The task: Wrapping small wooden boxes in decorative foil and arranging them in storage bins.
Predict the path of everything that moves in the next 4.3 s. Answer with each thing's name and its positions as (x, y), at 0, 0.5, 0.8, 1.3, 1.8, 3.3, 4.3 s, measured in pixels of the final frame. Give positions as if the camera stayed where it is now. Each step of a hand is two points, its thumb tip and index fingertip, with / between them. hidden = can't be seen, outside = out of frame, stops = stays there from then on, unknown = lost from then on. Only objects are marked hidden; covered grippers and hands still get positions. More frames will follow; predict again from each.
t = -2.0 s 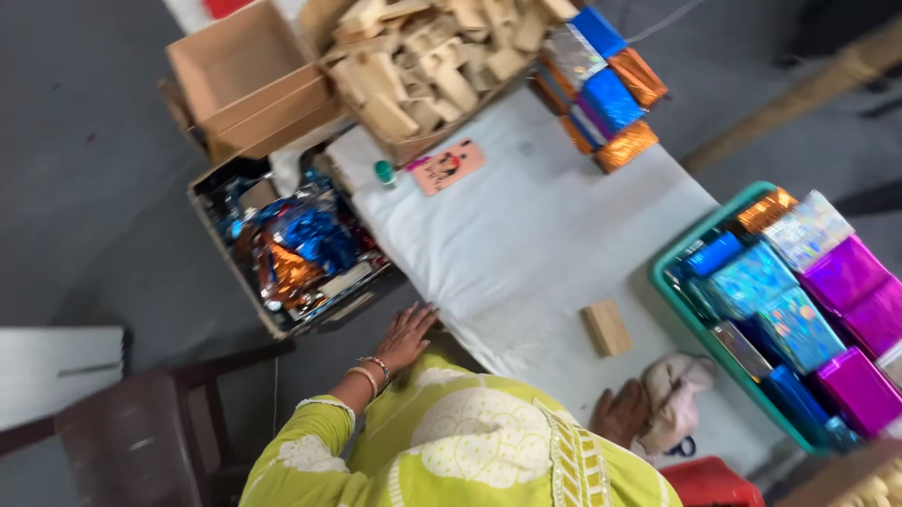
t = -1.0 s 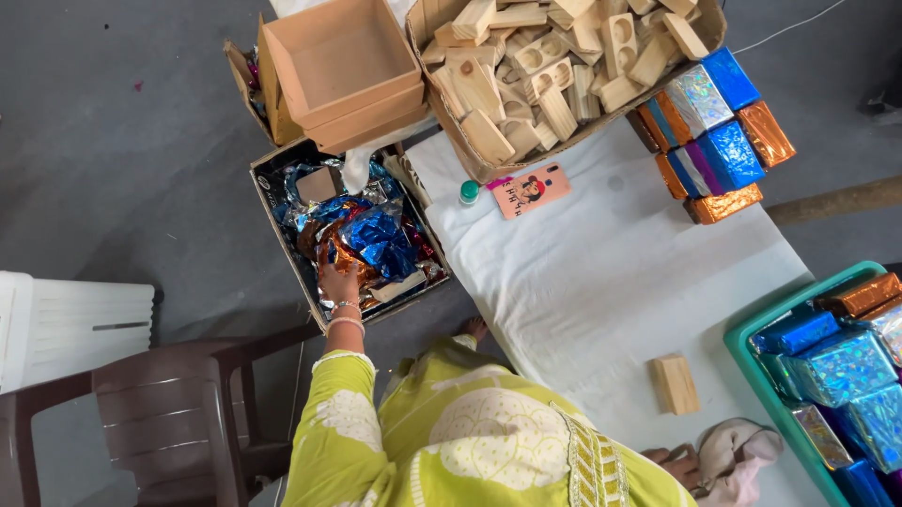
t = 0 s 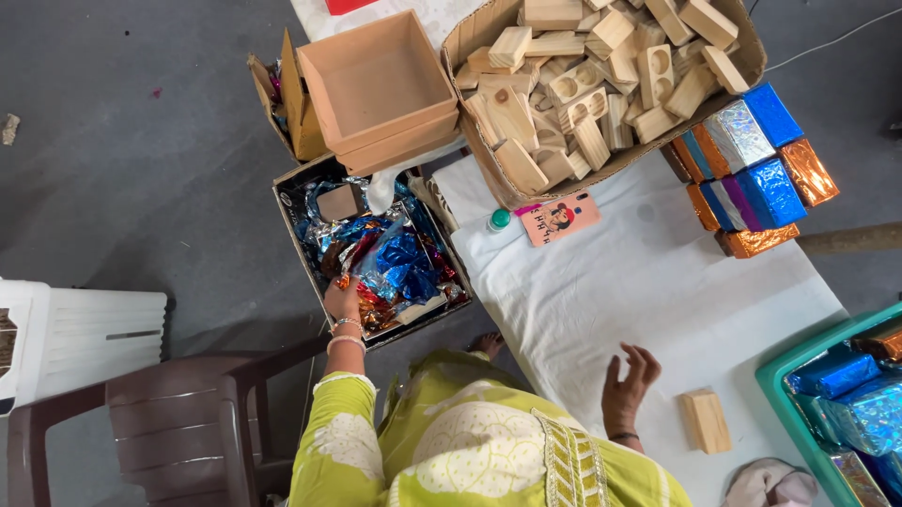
teal and silver foil sheet: (378, 251) (388, 260) (446, 267) (495, 281) (571, 282) (565, 332) (565, 332)
bunch of red, orange and silver foil sheets: (355, 268) (357, 273) (413, 276) (450, 302) (371, 258) (367, 277) (336, 294)
small flat brown box: hidden hidden hidden hidden hidden (404, 262) (402, 280)
left hand: (355, 274)/(344, 276) (349, 275)/(346, 270) (412, 283)/(410, 273) (429, 302)/(426, 291) (356, 268)/(353, 255) (414, 307)/(407, 279) (391, 288)/(386, 276)
right hand: (617, 357)/(626, 345) (542, 317)/(538, 308) (452, 313)/(449, 287) (530, 283)/(533, 282) (605, 296)/(604, 293) (590, 352)/(594, 348) (589, 352)/(592, 349)

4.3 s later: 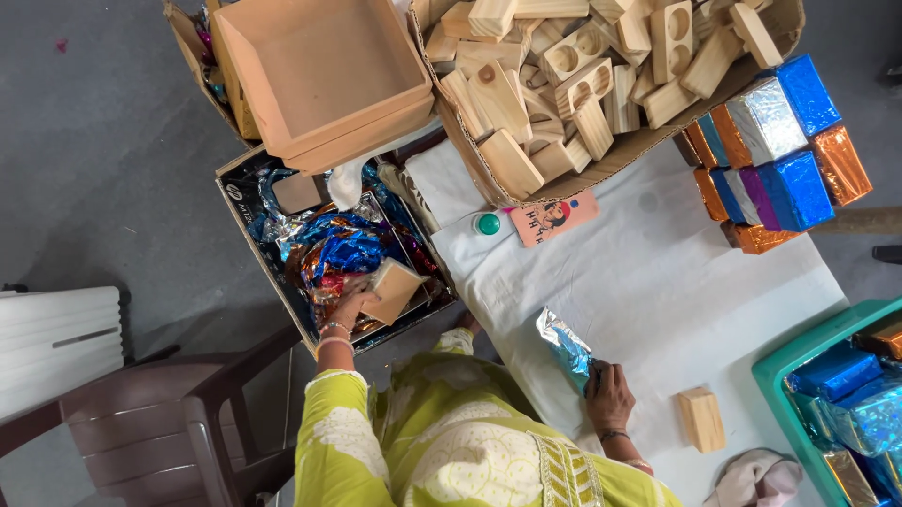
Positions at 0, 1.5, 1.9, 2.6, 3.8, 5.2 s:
teal and silver foil sheet: (567, 346) (595, 392) (635, 425) outside (713, 491) (697, 477)
small flat brown box: (390, 290) (420, 346) (420, 346) hidden hidden hidden
left hand: (379, 297)/(374, 282) (582, 374)/(591, 347) (638, 376)/(642, 364) (725, 479)/(718, 466) (747, 489)/(745, 472) (716, 449)/(734, 456)
right hand: (592, 368)/(595, 365) (625, 400)/(627, 399) (692, 458)/(705, 443) outside (711, 506)/(723, 481) outside/(737, 501)

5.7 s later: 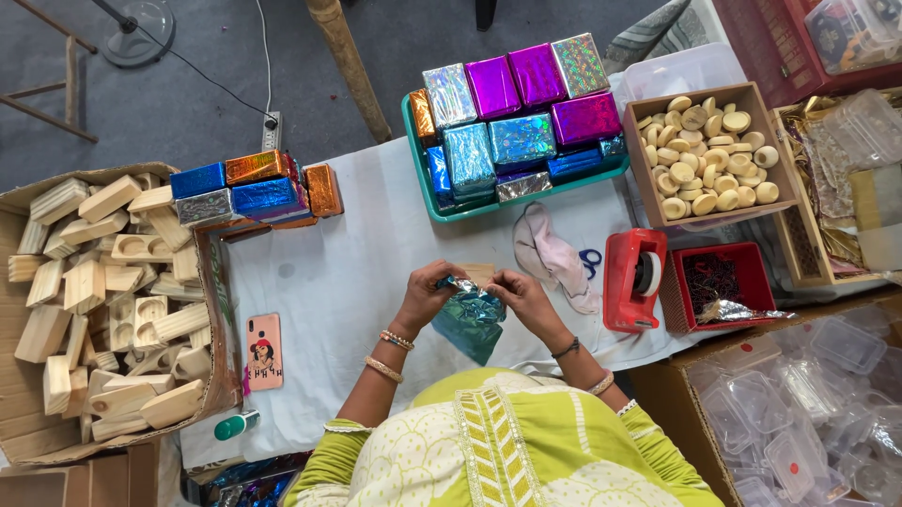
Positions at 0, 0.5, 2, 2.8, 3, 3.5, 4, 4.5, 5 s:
teal and silver foil sheet: (469, 318) (472, 315) (482, 310) (473, 315) (475, 314) (475, 312) (466, 302) (450, 298) (425, 267)
left hand: (460, 288)/(463, 277) (459, 281)/(455, 281) (448, 265)/(438, 241) (453, 262)/(446, 265) (452, 261)/(445, 265) (448, 259)/(443, 263) (417, 246)/(409, 263) (406, 262)/(397, 268) (373, 243)/(373, 251)
right hand: (489, 289)/(486, 290) (501, 268)/(496, 268) (472, 295)/(475, 259) (481, 291)/(486, 286) (481, 292)/(486, 287) (484, 292)/(490, 287) (495, 281)/(493, 282) (487, 287)/(486, 278) (475, 235)/(458, 227)

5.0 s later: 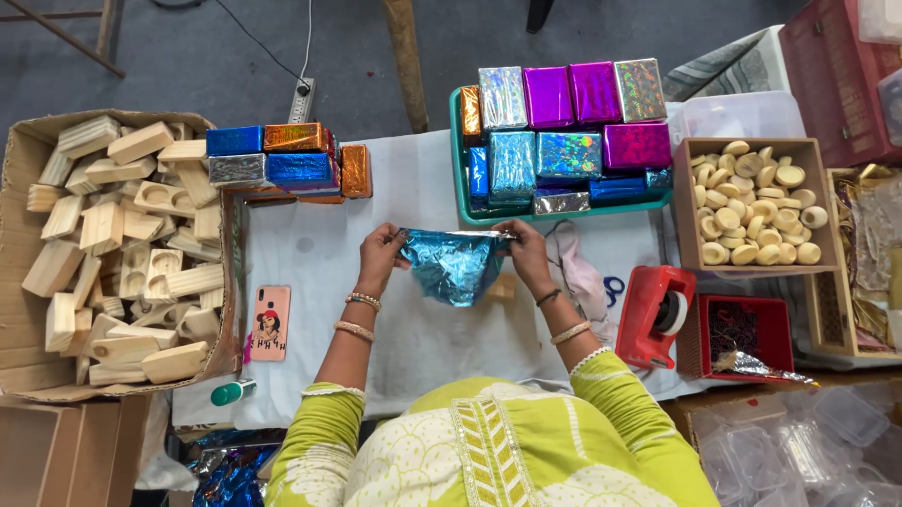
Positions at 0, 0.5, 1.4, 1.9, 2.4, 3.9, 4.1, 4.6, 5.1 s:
teal and silver foil sheet: (454, 265) (458, 270) (442, 304) (448, 296) (450, 300) (446, 307) (448, 300) (447, 293) (446, 290)
small pale wooden block: (500, 287) (500, 287) (500, 287) (490, 285) (503, 291) (446, 291) (450, 289) (450, 299) (449, 299)
left hand: (406, 232)/(404, 240) (413, 293)/(410, 291) (446, 322)/(453, 301) (451, 322)/(447, 278) (460, 318)/(440, 301) (434, 302)/(420, 278) (438, 309)/(436, 272) (433, 308)/(433, 291) (430, 306)/(432, 293)
right hand: (510, 242)/(495, 231) (519, 274)/(513, 266) (491, 297)/(486, 263) (494, 302)/(502, 275) (498, 300)/(511, 286) (485, 298)/(483, 286) (481, 322)/(473, 308) (480, 315)/(477, 303) (475, 316)/(473, 308)

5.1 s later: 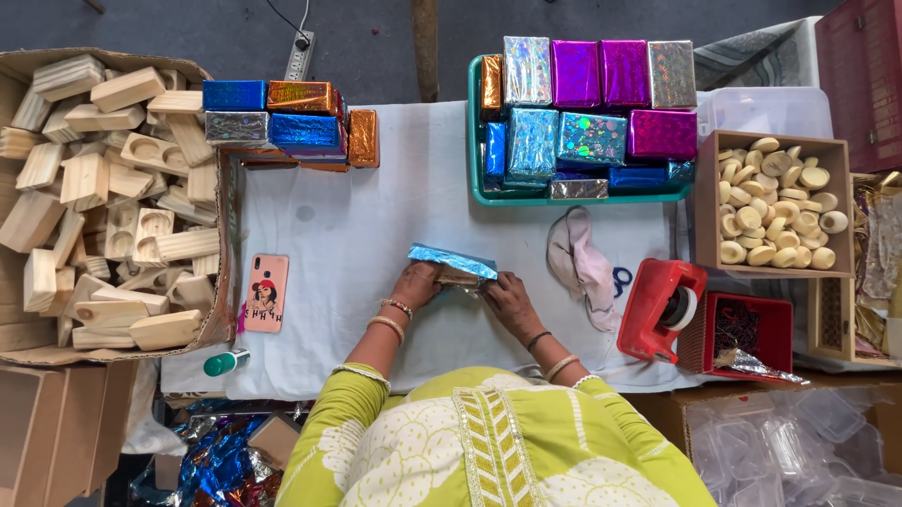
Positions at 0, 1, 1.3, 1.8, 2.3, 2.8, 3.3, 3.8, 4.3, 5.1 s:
left hand: (437, 282)/(440, 270) (424, 286)/(441, 262) (428, 278)/(432, 275) (435, 282)/(430, 271) (448, 278)/(446, 247) (439, 277)/(445, 246) (438, 277)/(446, 245) (437, 277)/(445, 246) (435, 284)/(443, 249) (435, 284)/(428, 282)
right hand: (484, 297)/(483, 288) (464, 295)/(465, 285) (473, 284)/(469, 276) (471, 281)/(468, 275) (470, 286)/(473, 279) (469, 276)/(459, 243) (489, 266)/(472, 244) (475, 287)/(474, 278) (466, 258)/(468, 251) (466, 253)/(473, 251)

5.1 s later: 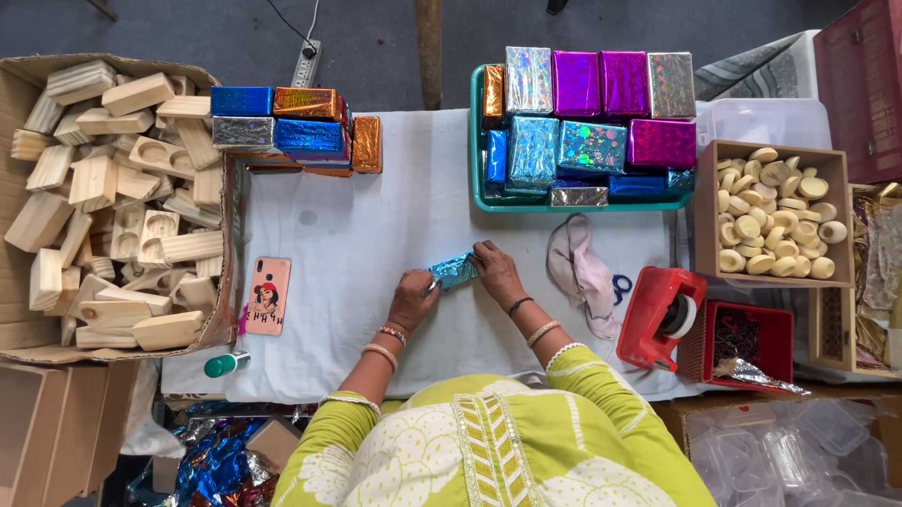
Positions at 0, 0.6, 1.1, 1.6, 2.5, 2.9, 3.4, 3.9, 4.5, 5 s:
left hand: (439, 287)/(432, 285) (425, 266)/(423, 262) (421, 265)/(422, 258) (447, 262)/(444, 252) (442, 260)/(448, 249) (450, 283)/(462, 266) (447, 276)/(460, 256) (448, 276)/(462, 255) (447, 276)/(463, 252) (453, 279)/(464, 251)
right hand: (469, 256)/(477, 253) (472, 258)/(482, 254) (474, 257)/(479, 252) (476, 255)/(479, 250) (476, 253)/(479, 248) (475, 254)/(480, 250) (497, 257)/(501, 263) (489, 282)/(496, 277) (474, 279)/(463, 269) (505, 277)/(501, 263)

